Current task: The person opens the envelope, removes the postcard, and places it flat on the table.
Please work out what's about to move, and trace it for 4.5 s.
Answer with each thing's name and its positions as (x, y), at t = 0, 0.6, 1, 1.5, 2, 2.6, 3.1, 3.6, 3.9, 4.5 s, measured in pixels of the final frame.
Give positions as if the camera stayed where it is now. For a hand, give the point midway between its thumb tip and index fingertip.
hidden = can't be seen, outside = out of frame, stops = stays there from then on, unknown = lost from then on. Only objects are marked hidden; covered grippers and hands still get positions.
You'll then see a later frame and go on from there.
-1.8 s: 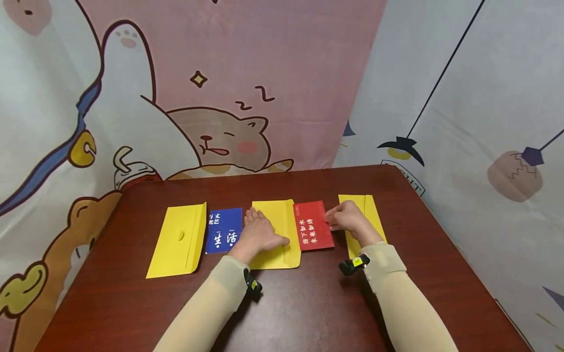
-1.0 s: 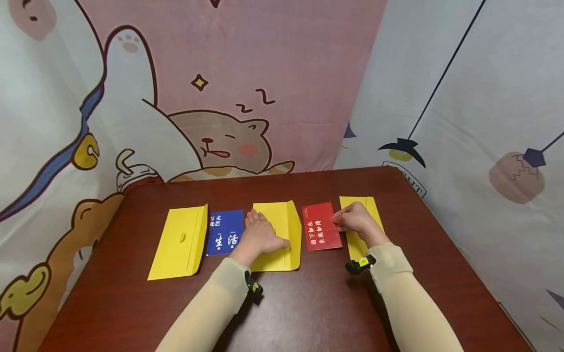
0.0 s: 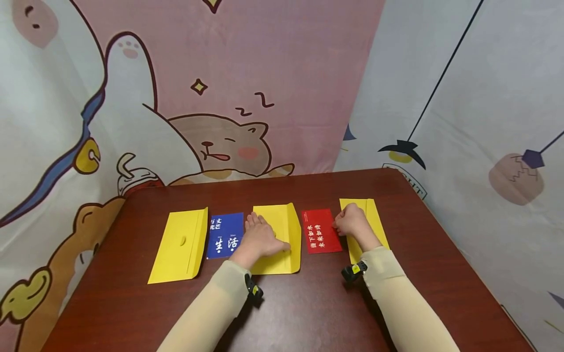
right hand: (341, 224) (348, 220) (359, 217) (374, 214) (376, 224) (380, 226) stops

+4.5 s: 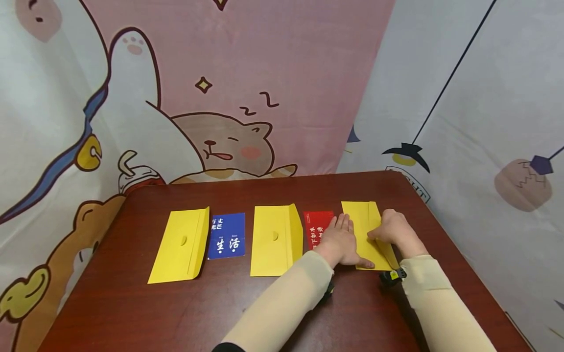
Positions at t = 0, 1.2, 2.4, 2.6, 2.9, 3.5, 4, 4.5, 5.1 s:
left hand: (370, 243) (370, 243) (377, 234) (380, 235) stops
right hand: (382, 233) (400, 229) (405, 224) (406, 224) (405, 225) (403, 227) (403, 226) (397, 233) (398, 234)

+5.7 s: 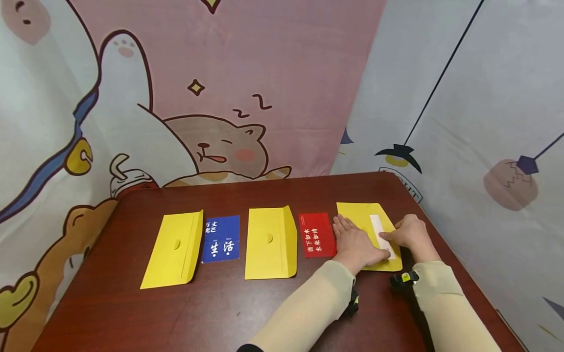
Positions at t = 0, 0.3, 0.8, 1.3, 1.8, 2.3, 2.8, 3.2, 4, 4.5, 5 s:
white postcard: (382, 237) (384, 238) (387, 237) (388, 237) (390, 237) (402, 234) (415, 230) (424, 232) (416, 234) stops
right hand: (397, 234) (400, 234) (404, 236) (402, 233) (407, 233) (420, 230) (436, 225) (444, 225) (436, 230) stops

